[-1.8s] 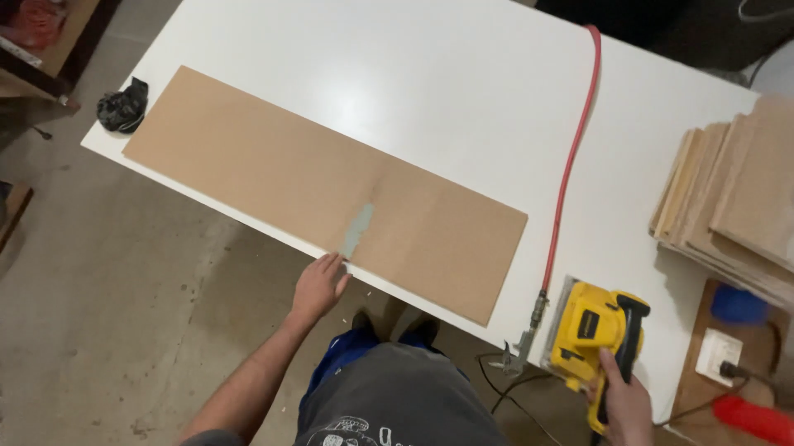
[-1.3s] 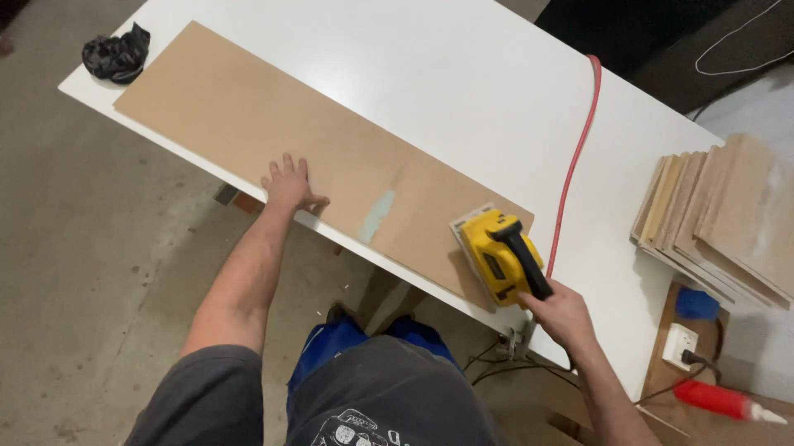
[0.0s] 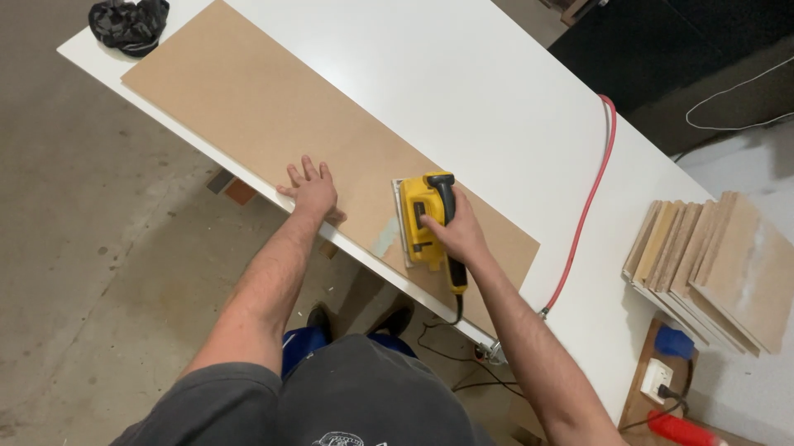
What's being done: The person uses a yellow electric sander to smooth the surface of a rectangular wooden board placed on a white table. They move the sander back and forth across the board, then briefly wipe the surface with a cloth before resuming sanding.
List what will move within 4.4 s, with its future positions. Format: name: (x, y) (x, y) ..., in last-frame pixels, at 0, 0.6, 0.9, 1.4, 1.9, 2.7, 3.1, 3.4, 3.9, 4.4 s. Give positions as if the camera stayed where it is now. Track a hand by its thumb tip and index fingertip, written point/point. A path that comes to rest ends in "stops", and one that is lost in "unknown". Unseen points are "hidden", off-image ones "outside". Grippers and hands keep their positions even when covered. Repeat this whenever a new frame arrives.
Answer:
yellow electric sander: (429, 225) (408, 208) (401, 219) (391, 208) (399, 216) (388, 217) (390, 217) (395, 217) stops
left hand: (338, 215)/(322, 166) (335, 203)/(324, 164) (331, 207)/(322, 165) (321, 223)/(326, 163) stops
right hand: (418, 216)/(450, 187) (404, 184)/(432, 177) (390, 199)/(422, 186) (389, 180)/(428, 181) (402, 191)/(440, 197) (387, 189)/(427, 195) (387, 190)/(427, 195) (394, 189)/(434, 195) (397, 187)/(430, 191) (403, 185)/(437, 196)

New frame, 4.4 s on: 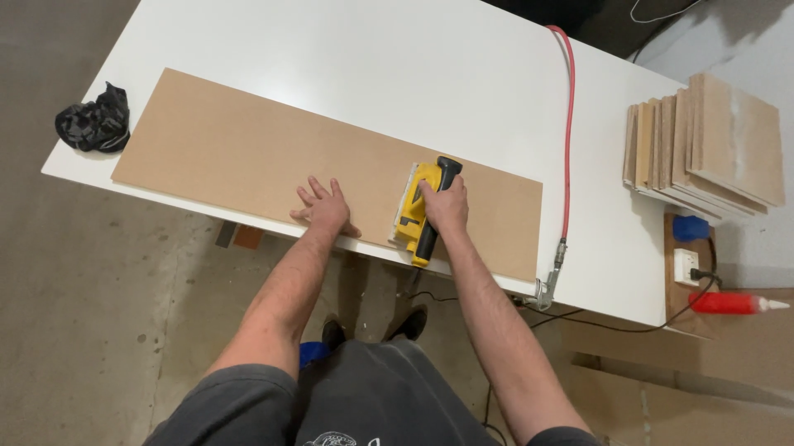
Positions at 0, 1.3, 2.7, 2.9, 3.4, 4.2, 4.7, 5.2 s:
right hand: (421, 181)/(452, 179) (425, 178)/(455, 175) (421, 177)/(450, 173) (408, 191)/(433, 175) (424, 178)/(452, 173) (414, 179)/(448, 175) (408, 189)/(435, 171) (417, 180)/(448, 174)

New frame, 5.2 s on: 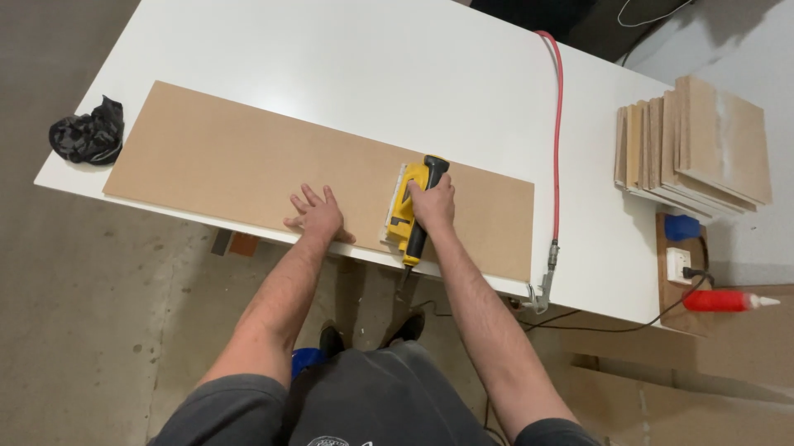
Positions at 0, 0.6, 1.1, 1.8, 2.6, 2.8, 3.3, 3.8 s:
left hand: (348, 244)/(325, 190) (346, 242)/(326, 189) (345, 242)/(324, 190) (347, 242)/(324, 190) (347, 242)/(325, 191) (350, 244)/(325, 192) (344, 238)/(325, 190) (340, 228)/(327, 190)

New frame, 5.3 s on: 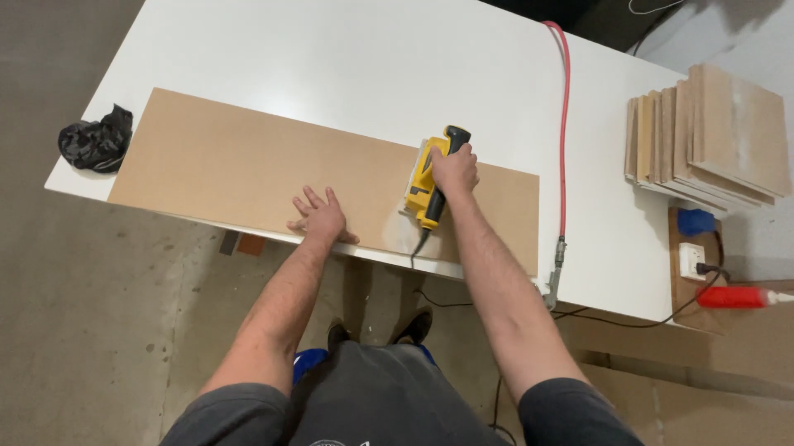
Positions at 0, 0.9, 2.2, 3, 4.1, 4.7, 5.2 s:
yellow electric sander: (434, 177) (426, 178) (426, 175) (418, 207) (425, 199) (405, 220) (428, 188)
left hand: (350, 243)/(328, 191) (353, 241)/(326, 190) (348, 238)/(328, 190) (349, 243)/(325, 191) (340, 227)/(330, 191) (348, 235)/(329, 191) (351, 244)/(328, 192)
right hand: (434, 148)/(461, 150) (415, 155)/(441, 150) (423, 148)/(450, 148) (409, 181)/(435, 172) (413, 173)/(444, 168) (390, 200)/(420, 186) (419, 163)/(447, 159)

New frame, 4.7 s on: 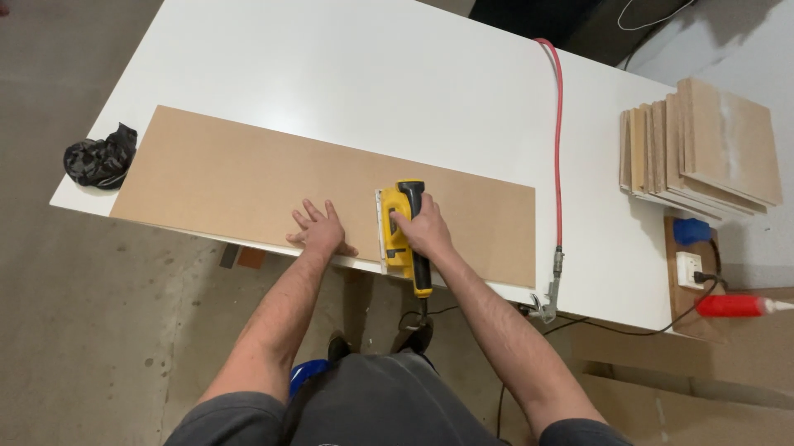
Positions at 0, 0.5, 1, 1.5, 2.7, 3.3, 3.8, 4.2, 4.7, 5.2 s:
yellow electric sander: (404, 232) (426, 200) (409, 220) (416, 200) (428, 190) (453, 230) (476, 235) (464, 228) (455, 229) (458, 231)
left hand: (348, 247)/(329, 203) (351, 256)/(328, 205) (350, 255)/(327, 203) (354, 253)/(327, 203) (351, 252)/(328, 203) (444, 190)/(425, 181) (484, 190)/(485, 205) (469, 183)/(470, 197) (462, 185)/(464, 199) (465, 188)/(465, 201)
right hand: (390, 212)/(418, 199) (417, 176)/(445, 171) (396, 197)/(425, 186) (404, 175)/(431, 168) (420, 165)/(445, 162) (437, 227)/(453, 198) (502, 262)/(510, 263) (494, 252)/(503, 253) stops

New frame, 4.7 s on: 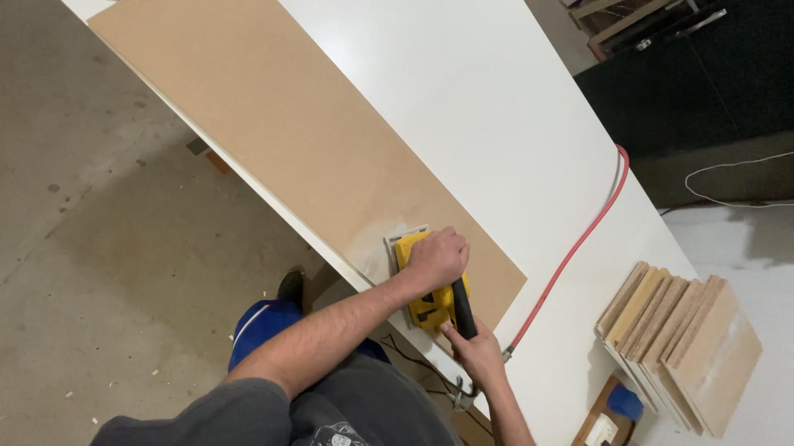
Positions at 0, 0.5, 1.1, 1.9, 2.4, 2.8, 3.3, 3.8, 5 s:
yellow electric sander: (429, 281) (430, 285) (431, 275) (428, 272) (428, 276) (428, 277) (422, 274) (438, 285) (447, 282)
left hand: (465, 244)/(457, 257) (465, 249)/(456, 260) (460, 239)/(452, 252) (451, 238)/(448, 250) (453, 241)/(448, 253) (452, 242)/(446, 256) (444, 234)/(436, 254) (433, 242)/(422, 250) (443, 235)/(432, 251)
right hand: (443, 325)/(452, 331) (448, 329)/(455, 332) (460, 314)/(474, 310) (459, 311)/(468, 301) (459, 314)/(468, 307) (456, 317)/(464, 306) (449, 321)/(455, 317) (438, 333)/(442, 313) (449, 321)/(451, 309)

